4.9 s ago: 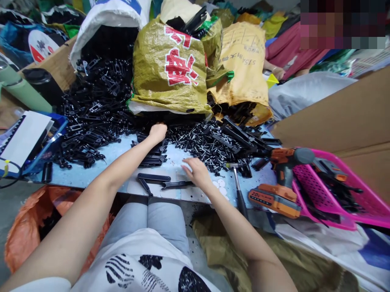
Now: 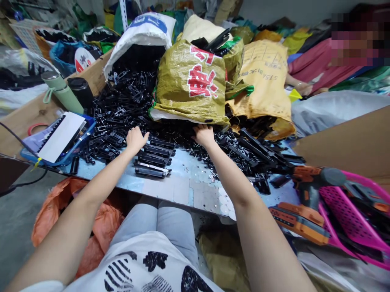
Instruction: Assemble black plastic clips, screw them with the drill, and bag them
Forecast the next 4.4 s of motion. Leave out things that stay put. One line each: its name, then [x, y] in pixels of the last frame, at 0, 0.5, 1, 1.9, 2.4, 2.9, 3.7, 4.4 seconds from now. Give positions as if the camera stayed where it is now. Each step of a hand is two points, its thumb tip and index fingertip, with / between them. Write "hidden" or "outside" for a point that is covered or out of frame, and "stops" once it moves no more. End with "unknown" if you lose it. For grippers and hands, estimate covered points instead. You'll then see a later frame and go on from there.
black plastic clip: hidden [194, 161] [193, 188] [183, 184] [184, 189] [193, 191] [200, 196] [203, 196]
left hand: [148, 135]/[141, 132] [166, 166]/[162, 157] [165, 184]/[167, 176] [174, 185]/[177, 174] [178, 185]/[183, 177] [170, 178]/[171, 176] unknown
right hand: [191, 133]/[196, 130] [193, 152]/[190, 154] [190, 180]/[188, 172] [179, 188]/[178, 172] [179, 191]/[180, 174] [193, 177]/[183, 173] [193, 204]/[187, 188] outside

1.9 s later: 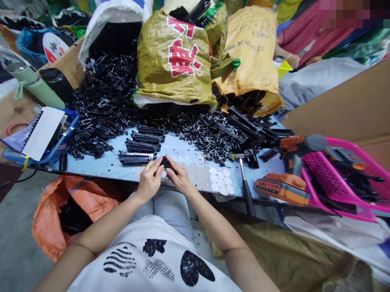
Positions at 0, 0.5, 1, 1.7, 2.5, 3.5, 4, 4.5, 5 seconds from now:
black plastic clip: [169, 165] [170, 170] [182, 172] [189, 175] [192, 175] [173, 163] [171, 158] [173, 161] [173, 172]
black plastic link piece: hidden hidden hidden hidden hidden hidden [124, 117] [151, 156] [162, 168]
left hand: [160, 167]/[163, 157] [165, 166]/[169, 159] [155, 161]/[158, 160] unknown
right hand: [167, 170]/[165, 155] [167, 173]/[168, 157] [182, 159]/[171, 156] [183, 184]/[177, 170] [380, 175]/[382, 169] [175, 166]/[173, 155] [174, 146]/[169, 150] [167, 167]/[169, 155] [174, 164]/[170, 155]

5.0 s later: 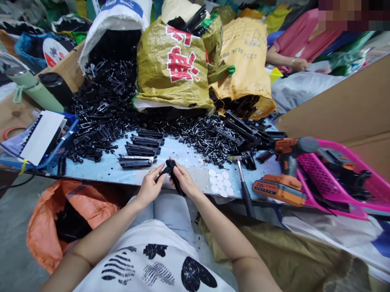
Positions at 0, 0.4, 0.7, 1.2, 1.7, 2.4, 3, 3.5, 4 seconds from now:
black plastic clip: [174, 174] [177, 172] [179, 172] [177, 170] [173, 169] [171, 175] [184, 173] [181, 179] [178, 176]
black plastic link piece: [163, 171] [169, 172] [171, 172] [170, 170] [170, 167] hidden hidden hidden hidden
left hand: [164, 174]/[165, 164] [167, 177]/[170, 166] [167, 177]/[172, 168] [167, 175]/[171, 164] [167, 170]/[171, 158] [161, 170]/[159, 160] [174, 176]/[177, 169] [177, 174]/[181, 169] [182, 183]/[179, 167]
right hand: [175, 167]/[171, 158] [176, 176]/[172, 162] [177, 177]/[173, 161] [174, 177]/[170, 160] [172, 173]/[172, 155] [179, 158]/[177, 149] [196, 173]/[199, 170] [189, 185]/[192, 182] [187, 181]/[191, 179]

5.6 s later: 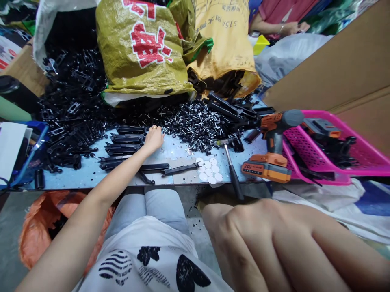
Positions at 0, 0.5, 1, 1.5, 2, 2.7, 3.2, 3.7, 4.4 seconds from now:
black plastic clip: [160, 170] [160, 170] [160, 170] [159, 169] [158, 168] [157, 169] [166, 169] [166, 170] [146, 179]
left hand: [163, 134]/[161, 130] [159, 133]/[163, 133] [140, 157]/[142, 154] [135, 167]/[137, 164] [139, 170]/[140, 165] [137, 173]/[138, 168] [164, 178]/[161, 164] [161, 180]/[161, 166] [136, 173]/[131, 177]

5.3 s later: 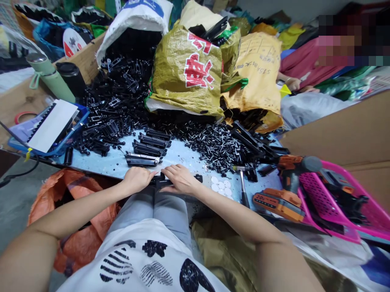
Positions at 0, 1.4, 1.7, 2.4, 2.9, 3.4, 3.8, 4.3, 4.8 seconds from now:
orange and gray cordless drill: [289, 183] [289, 183] [278, 182] [170, 113] [158, 110] [147, 119] [156, 118] [151, 122] [139, 127]
black plastic clip: [160, 180] [136, 174] stops
left hand: [156, 172]/[146, 176] [168, 146]/[162, 135] [165, 146]/[160, 136] [172, 150]/[165, 138] [173, 151]/[165, 138] [172, 152]/[166, 140] [172, 153]/[167, 139] [170, 156]/[162, 142] [163, 167]/[156, 150]
right hand: [162, 189]/[168, 176] [266, 166]/[278, 171] [268, 166]/[277, 171] [162, 120]/[165, 116] [152, 120]/[155, 117] [144, 130]/[147, 128] [153, 128]/[155, 126] [146, 132]/[149, 130] [139, 138]/[144, 136]

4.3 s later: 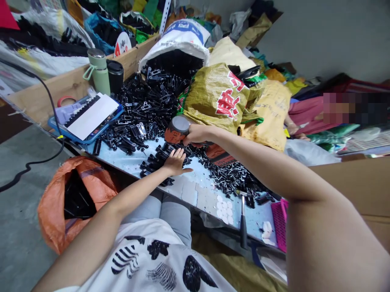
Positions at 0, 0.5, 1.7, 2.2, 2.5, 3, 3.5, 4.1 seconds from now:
orange and gray cordless drill: [194, 140] [184, 142] [179, 157] [227, 148] [226, 150] [224, 155] [218, 160] [210, 167]
left hand: [192, 169]/[184, 153] [185, 178]/[177, 160] [182, 177]/[177, 162] [167, 184]/[171, 166] stops
right hand: [183, 146]/[184, 143] [177, 149]/[181, 149] [173, 168]/[173, 164] [211, 149]/[212, 148] unknown

